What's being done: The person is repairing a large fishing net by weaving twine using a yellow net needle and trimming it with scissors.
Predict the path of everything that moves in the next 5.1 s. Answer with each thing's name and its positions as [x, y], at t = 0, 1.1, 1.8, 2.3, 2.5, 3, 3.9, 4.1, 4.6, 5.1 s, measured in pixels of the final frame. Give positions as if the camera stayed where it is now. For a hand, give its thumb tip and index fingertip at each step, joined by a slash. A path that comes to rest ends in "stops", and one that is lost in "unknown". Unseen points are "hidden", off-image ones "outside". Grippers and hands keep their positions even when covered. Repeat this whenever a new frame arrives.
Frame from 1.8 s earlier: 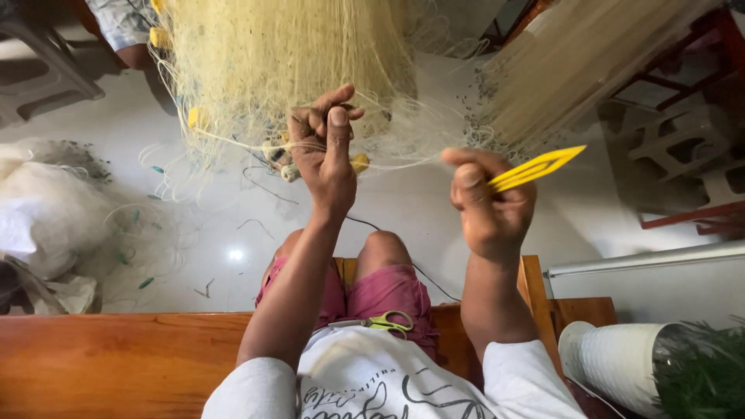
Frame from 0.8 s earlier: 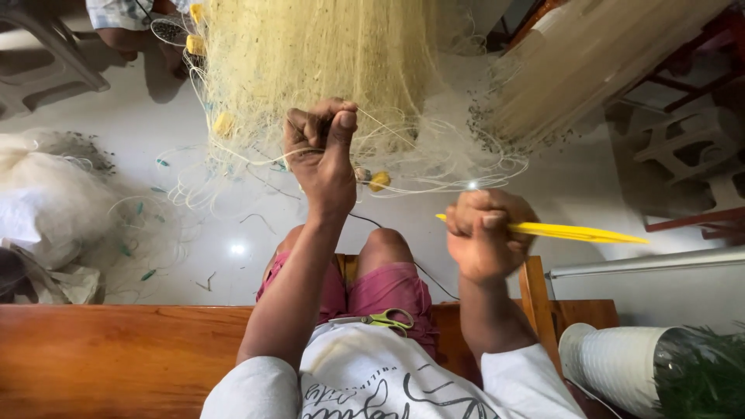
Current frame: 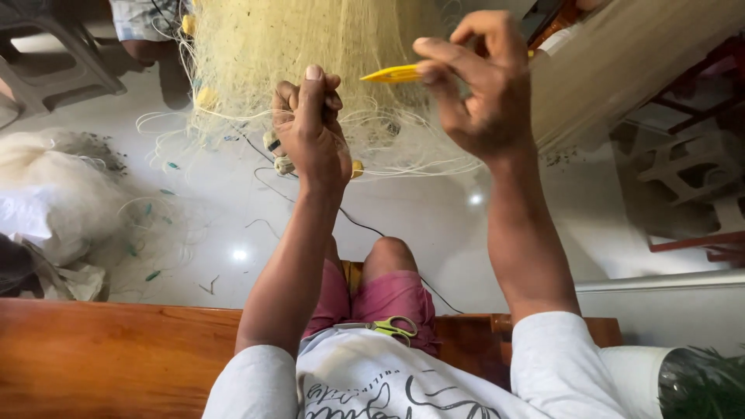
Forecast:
yellow net needle: [425, 71] [677, 73] [460, 222] [461, 189] [442, 178] [450, 142] [398, 84] [397, 96] [376, 109] [643, 129]
pale yellow fishing net with floats: [309, 64] [324, 64] [332, 67] [316, 66] [310, 66] [298, 62] [293, 66] [293, 67] [296, 66] [299, 74]
left hand: [313, 73]/[303, 111] [356, 89]/[333, 112] [346, 99]/[326, 121] [328, 105]/[316, 114] [314, 101]/[307, 110] [297, 97]/[296, 105] [319, 113]/[318, 120] [332, 117]/[329, 123] [366, 112]/[361, 118] [384, 112]/[354, 125]
right hand: [428, 66]/[420, 41] [669, 106]/[626, 73] [435, 213]/[423, 203] [440, 191]/[434, 177] [430, 183]/[422, 166] [450, 167]/[438, 136] [407, 66]/[412, 65] [409, 77]/[418, 76] [377, 114]/[377, 94] outside

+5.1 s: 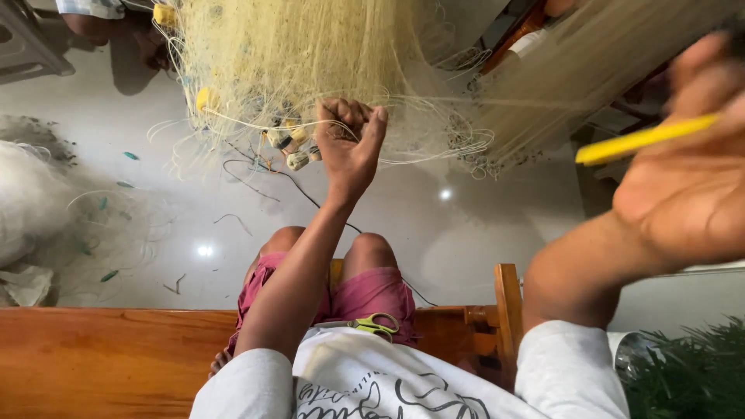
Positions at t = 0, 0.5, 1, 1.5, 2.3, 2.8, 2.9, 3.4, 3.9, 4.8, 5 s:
yellow net needle: [652, 137] [423, 52] [389, 75] [405, 87] [431, 107] [414, 44] [433, 47] [409, 171] [407, 88] [352, 90] [545, 110]
pale yellow fishing net with floats: [293, 64] [291, 64] [289, 63] [290, 76] [294, 82] [296, 80] [295, 78] [308, 71] [311, 66] [304, 60] [301, 63]
left hand: [381, 109]/[350, 121] [323, 84]/[329, 108] [335, 87]/[337, 115] [359, 118]/[340, 128] [366, 125]/[346, 138] [366, 122]/[346, 133] [369, 122]/[345, 120] [379, 117]/[361, 110] [349, 86]/[347, 104] [362, 96]/[359, 99] [359, 91]/[365, 98]
right hand: outside [435, 42]/[421, 41] [386, 69]/[374, 62] [500, 37]/[497, 78] [386, 25]/[380, 47] [382, 30]/[361, 40] [395, 45]/[376, 47] [427, 199]/[391, 162] [397, 83]/[422, 88] [370, 89]/[361, 73] [521, 118]/[508, 107]

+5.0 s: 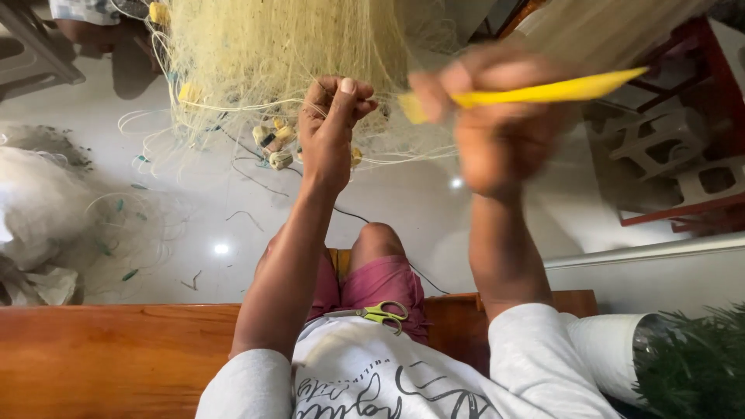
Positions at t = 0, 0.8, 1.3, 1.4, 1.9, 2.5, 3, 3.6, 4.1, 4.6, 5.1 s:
yellow net needle: [524, 93] [433, 208] [491, 195] [443, 206] [403, 77] [391, 56] [478, 133] [453, 241] [555, 161] [358, 120] [340, 110]
pale yellow fishing net with floats: [286, 61] [296, 68] [301, 69] [297, 69] [293, 62] [292, 56] [301, 63] [316, 73] [309, 70] [303, 63] [302, 52]
left hand: [346, 85]/[354, 92] [338, 91]/[339, 101] [357, 103]/[346, 105] [369, 114]/[343, 105] [325, 78]/[333, 99] [378, 70]/[376, 101] [368, 86]/[374, 93] [400, 101]/[384, 112] [393, 118]/[382, 107] [368, 110]/[377, 89] [327, 86]/[348, 85]
right hand: [498, 103]/[488, 92] [416, 216]/[411, 205] [445, 190]/[431, 177] [416, 208]/[399, 189] [401, 73]/[402, 58] [384, 67]/[383, 41] [474, 155]/[468, 141] [428, 238]/[412, 226] [505, 161]/[486, 154] [384, 150]/[390, 97] [396, 280]/[382, 269]

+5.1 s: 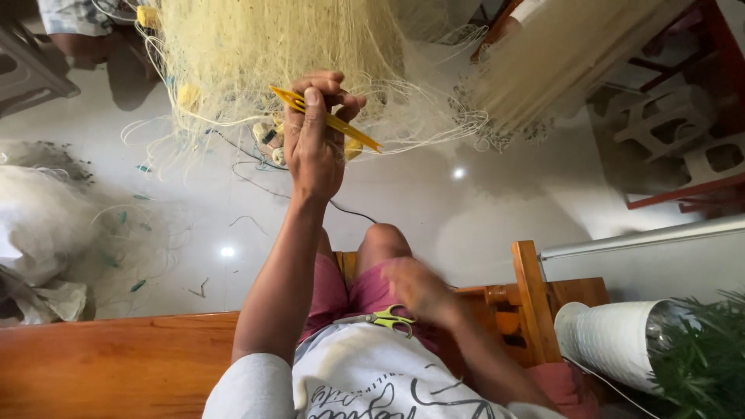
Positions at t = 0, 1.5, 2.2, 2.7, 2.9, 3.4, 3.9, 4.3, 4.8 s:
yellow net needle: [326, 118] [337, 123] [332, 117] [336, 121] [340, 122] [344, 126] [440, 134] [426, 141] [504, 173]
green-handled scissors: [380, 318] [447, 110] [444, 96] [436, 97] [450, 107] [380, 317] [380, 326] stops
pale yellow fishing net with floats: [282, 61] [277, 61] [274, 55] [278, 57] [283, 56] [287, 48] [310, 78] [306, 91] [326, 110]
left hand: [310, 95]/[332, 92] [328, 99]/[349, 103] [323, 93]/[344, 96] [329, 101]/[347, 103] [331, 98]/[347, 103] [342, 109]/[358, 84] [454, 135]/[460, 89] [429, 157]/[414, 106] [301, 196]/[311, 183]
right hand: [396, 281]/[382, 271] [460, 125]/[460, 88] [478, 108]/[461, 72] [480, 104]/[458, 70] [471, 121]/[464, 85] [400, 323]/[387, 316] [469, 150]/[476, 125] [445, 167]/[436, 143] [533, 171]/[539, 166]

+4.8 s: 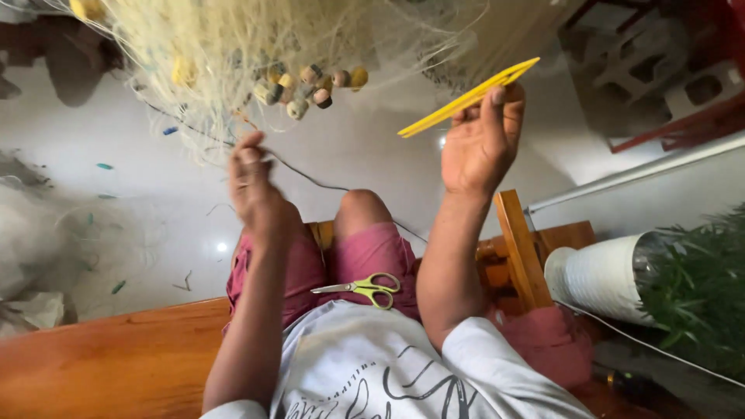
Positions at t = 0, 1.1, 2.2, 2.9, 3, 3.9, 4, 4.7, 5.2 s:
yellow net needle: [469, 98] [468, 153] [427, 144] [539, 166] [533, 158] [424, 183] [440, 164] [467, 160] [465, 145]
pale yellow fishing net with floats: [256, 47] [248, 70] outside outside outside [230, 1] outside outside [224, 5]
left hand: [246, 152]/[257, 137] [304, 174]/[265, 173] [422, 182]/[424, 211] [261, 118]/[267, 108] [252, 165]/[254, 145] [401, 183]/[410, 161] [410, 176]/[424, 154] [337, 120]/[332, 122] [357, 171]/[334, 154]
right hand: [500, 89]/[507, 84] [501, 143]/[496, 138] [434, 146]/[382, 152] [558, 135]/[576, 130] [553, 128]/[569, 123] [471, 166]/[411, 165] [475, 177]/[410, 159] [469, 141]/[460, 131] [466, 123]/[462, 115]

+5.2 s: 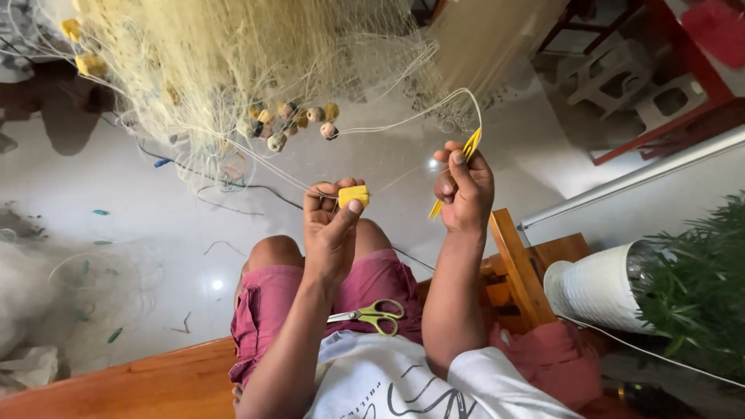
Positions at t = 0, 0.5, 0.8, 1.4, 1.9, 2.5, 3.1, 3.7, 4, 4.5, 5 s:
yellow net needle: [456, 172] [443, 193] [519, 189] [523, 163] [455, 166] [504, 175] [490, 174] [510, 179] [524, 166] [423, 197] [467, 170]
pale yellow fishing net with floats: [233, 64] [234, 58] [226, 60] [226, 74] [222, 75] [222, 62] [218, 75] [245, 79] [231, 89] [227, 84] [216, 68]
left hand: [359, 203]/[336, 188] [434, 196]/[408, 184] [375, 143]/[373, 127] [294, 219]/[293, 206] [343, 215]/[352, 204] [325, 123]/[338, 100] [257, 223]/[250, 201] [260, 238]/[283, 221] [303, 238]/[306, 222] [400, 205]/[392, 176] [299, 94]/[317, 78]
right hand: [456, 153]/[451, 145] [461, 196]/[420, 162] [540, 165]/[517, 152] [555, 131]/[518, 132] [476, 126]/[446, 132] [515, 146]/[502, 131] [503, 142]/[494, 135] [527, 148]/[517, 139] [543, 135]/[532, 126] [456, 185]/[396, 175] [470, 144]/[453, 138]

